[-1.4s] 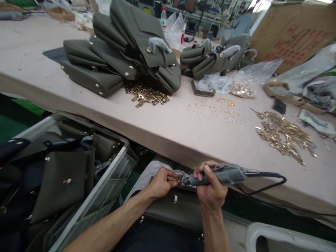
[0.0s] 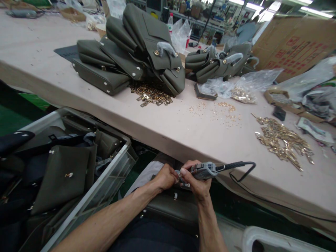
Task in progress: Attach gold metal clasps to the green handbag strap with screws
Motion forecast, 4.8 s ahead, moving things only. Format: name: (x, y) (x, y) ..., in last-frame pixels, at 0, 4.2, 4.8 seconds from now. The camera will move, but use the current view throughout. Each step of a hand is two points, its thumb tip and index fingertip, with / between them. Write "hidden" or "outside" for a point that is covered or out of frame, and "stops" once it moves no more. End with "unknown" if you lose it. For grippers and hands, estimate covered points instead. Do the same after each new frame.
gray electric screwdriver: (200, 172) (246, 142) (246, 142)
olive green handbag: (173, 206) (170, 199) (172, 201)
left hand: (176, 182)/(179, 183) (180, 176)/(182, 177) (178, 176)/(183, 175)
right hand: (183, 170)/(186, 171) (180, 179)/(178, 174) (181, 177)/(181, 175)

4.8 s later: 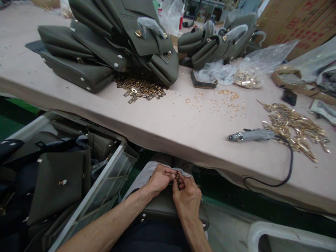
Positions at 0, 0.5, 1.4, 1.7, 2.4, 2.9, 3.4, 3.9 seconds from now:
left hand: (176, 178)/(182, 176) (177, 178)/(181, 176) (177, 179)/(179, 178) (177, 180)/(179, 179) (173, 181)/(176, 179) stops
right hand: (179, 179)/(179, 176) (178, 179)/(178, 175) (175, 180)/(175, 175) (176, 181)/(175, 176) (173, 182)/(175, 178) stops

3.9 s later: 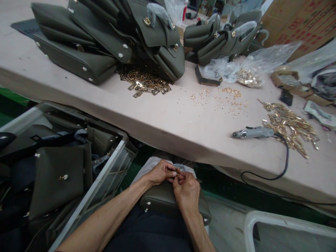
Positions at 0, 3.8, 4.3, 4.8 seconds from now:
gray electric screwdriver: (254, 132) (230, 180) (219, 177) (217, 176)
olive green handbag: (172, 201) (181, 204) (181, 200) (180, 200)
right hand: (179, 178)/(180, 174) (231, 169)/(230, 169) (211, 168)/(211, 172) (209, 167)/(208, 171)

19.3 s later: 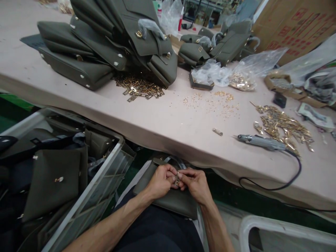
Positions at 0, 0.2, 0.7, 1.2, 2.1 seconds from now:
gold metal clasp: (177, 181) (177, 181) (177, 183) (177, 182) (183, 176)
left hand: (178, 178)/(177, 175) (179, 179)/(177, 174) (179, 181)/(176, 174) (181, 176)/(180, 174) (183, 173)/(184, 172)
right hand: (178, 174)/(177, 174) (178, 175)/(177, 175) (178, 177)/(176, 177) (182, 179)/(177, 178) (186, 171)/(183, 175)

